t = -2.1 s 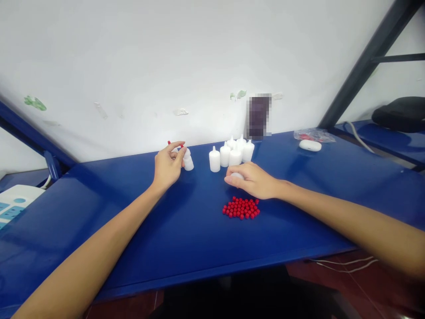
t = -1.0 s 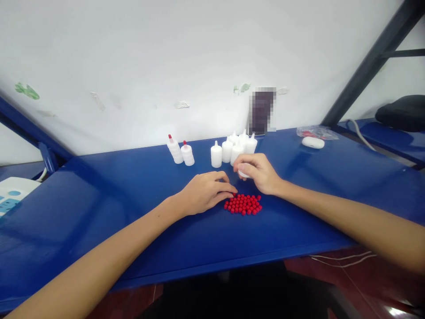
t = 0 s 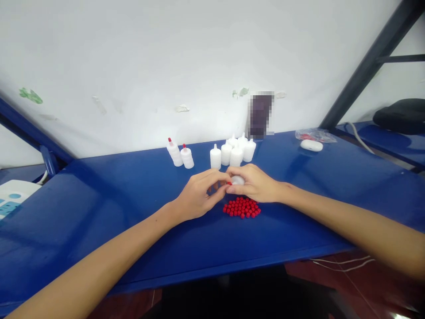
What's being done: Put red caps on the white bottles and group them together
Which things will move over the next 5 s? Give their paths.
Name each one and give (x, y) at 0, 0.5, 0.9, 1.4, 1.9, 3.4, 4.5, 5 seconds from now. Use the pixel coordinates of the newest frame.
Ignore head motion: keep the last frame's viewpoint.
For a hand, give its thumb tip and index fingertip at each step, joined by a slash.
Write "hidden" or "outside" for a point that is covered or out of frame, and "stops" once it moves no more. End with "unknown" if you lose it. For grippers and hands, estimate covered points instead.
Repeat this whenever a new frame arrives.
white nozzle bottle top: (237, 181) (239, 182) (241, 185) (240, 185) (238, 185) (171, 139) hidden (182, 142)
small red cap: (229, 183) (232, 187) (235, 191) hidden hidden (177, 137) hidden (180, 135)
left hand: (226, 189)/(230, 186) (229, 192)/(233, 190) (232, 195)/(238, 192) (231, 195)/(237, 190) (228, 194)/(234, 192) (180, 140)/(178, 141) (202, 149)/(202, 155) (252, 211)/(259, 202)
right hand: (223, 190)/(229, 187) (227, 191)/(237, 190) (232, 197)/(238, 193) (225, 195)/(233, 193) (222, 190)/(232, 195) (226, 179)/(227, 185) (228, 175)/(228, 180) (235, 164)/(235, 178)

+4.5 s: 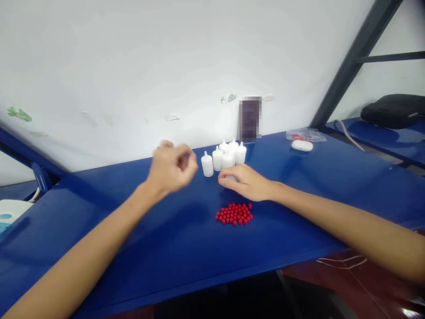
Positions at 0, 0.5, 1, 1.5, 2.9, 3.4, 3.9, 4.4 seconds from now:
white nozzle bottle top: (230, 179) (233, 178) (232, 176) (232, 181) (231, 188) (231, 187) (203, 180) (163, 180)
small red cap: hidden hidden hidden (225, 196) hidden hidden (193, 175) (157, 173)
left hand: (192, 159)/(191, 165) (243, 218)/(251, 208) (234, 209)/(241, 201) (224, 198)/(226, 198) (219, 193)/(225, 193) (221, 193)/(226, 191) (195, 177)/(194, 179) (165, 175)/(157, 179)
right hand: (219, 182)/(220, 187) (226, 171)/(227, 185) (225, 169)/(225, 181) (223, 177)/(234, 188) (219, 194)/(223, 198) (221, 192)/(226, 197) (226, 175)/(220, 182) (224, 181)/(231, 194)

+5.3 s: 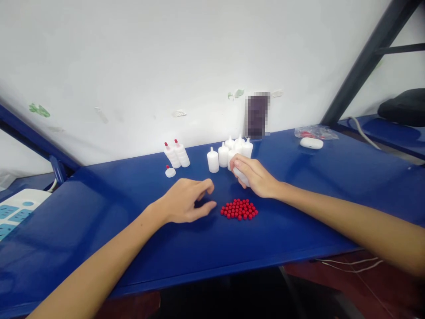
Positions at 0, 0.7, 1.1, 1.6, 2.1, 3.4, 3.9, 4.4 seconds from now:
white nozzle bottle top: (239, 173) (236, 174) (236, 184) (235, 189) (235, 194) (169, 169) stops
small red cap: hidden (223, 211) (220, 193) (224, 190) hidden (166, 164) stops
left hand: (213, 205)/(208, 200) (223, 215)/(215, 214) (220, 197)/(215, 201) (221, 195)/(219, 197) (229, 199)/(224, 199) (167, 161)/(160, 171) (222, 195)/(224, 190) (226, 195)/(229, 191)
right hand: (234, 162)/(234, 173) (228, 166)/(227, 175) (222, 194)/(237, 190) (220, 198)/(239, 196) (223, 199)/(236, 202) (229, 174)/(228, 179) (220, 200)/(215, 185) (227, 195)/(222, 196)

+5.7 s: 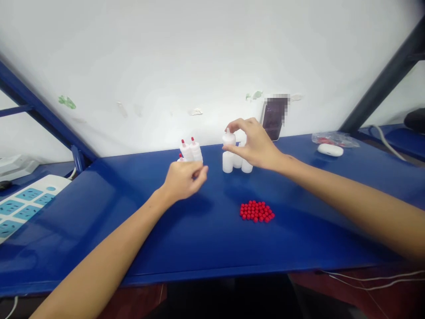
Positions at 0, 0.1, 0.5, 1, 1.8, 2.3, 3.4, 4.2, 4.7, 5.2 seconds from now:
stack of white nozzle bottle tops: (228, 155) (227, 155) (229, 156) (229, 169) (249, 178) (247, 176) (257, 176) (248, 184) (249, 187) (248, 188)
small red cap: hidden hidden hidden hidden hidden (237, 207) (235, 184) (238, 185) hidden hidden
left hand: (205, 170)/(194, 181) (217, 184)/(205, 192) (225, 195)/(213, 201) (242, 221)/(236, 208) (248, 220)/(230, 214) (237, 212)/(228, 213) (233, 188)/(231, 192) (236, 190)/(234, 192) (239, 195)/(236, 197) (241, 197)/(236, 200)
right hand: (224, 146)/(227, 134) (221, 149)/(226, 138) (223, 150)/(230, 140) (226, 170)/(228, 161) (247, 167)/(242, 166) (240, 183)/(240, 184) (249, 169)/(243, 174) (238, 191)/(240, 185) (235, 193)/(251, 196) (234, 194)/(251, 197)

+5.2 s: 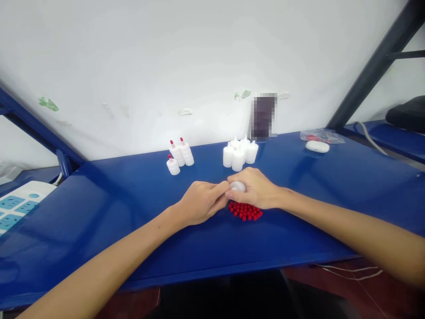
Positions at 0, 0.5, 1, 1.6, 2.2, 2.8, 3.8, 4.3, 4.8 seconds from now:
stack of white nozzle bottle tops: (237, 187) (242, 182) (246, 180) (235, 181) (233, 183) (234, 178) (250, 178) (250, 179) (245, 174)
white nozzle bottle top: hidden hidden hidden hidden hidden (219, 173) (169, 154) stops
small red cap: hidden hidden hidden (219, 172) (215, 179) (211, 167) (179, 153) (164, 146) (164, 146)
left hand: (229, 196)/(225, 200) (164, 146)/(161, 162) (171, 148)/(163, 165) (219, 176)/(220, 173) (225, 181)/(226, 180) (214, 168)/(214, 170) (168, 148)/(165, 150) (208, 185)/(209, 186) (229, 212)/(232, 203)
right hand: (222, 194)/(240, 196) (232, 175)/(232, 186) (228, 194)/(242, 186) (228, 189)/(221, 174) (226, 191)/(214, 182) (224, 185)/(217, 163) (236, 174)/(235, 173) (236, 176)/(236, 174) (232, 176)/(235, 174)

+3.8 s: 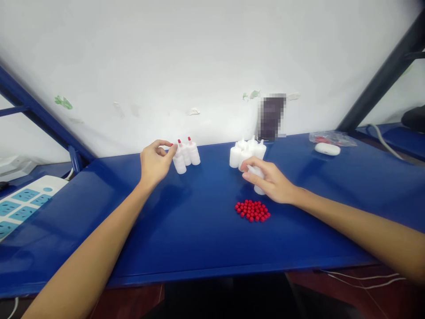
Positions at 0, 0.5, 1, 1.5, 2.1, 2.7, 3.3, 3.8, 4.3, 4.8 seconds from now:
small red cap: (188, 152) (173, 145) (173, 145) (171, 146) (170, 146) (174, 146) stops
left hand: (176, 146)/(173, 149) (215, 185)/(217, 186) (236, 212)/(239, 204) (183, 153)/(179, 152) (179, 154)/(171, 150) unknown
right hand: (244, 174)/(243, 173) (244, 176)/(244, 174) (240, 177)/(242, 174) (251, 167)/(254, 171) (252, 172)/(253, 179) (259, 169)/(259, 176) (249, 166)/(252, 173) (242, 176)/(245, 177) (243, 175)/(241, 175) (241, 179)/(240, 180)

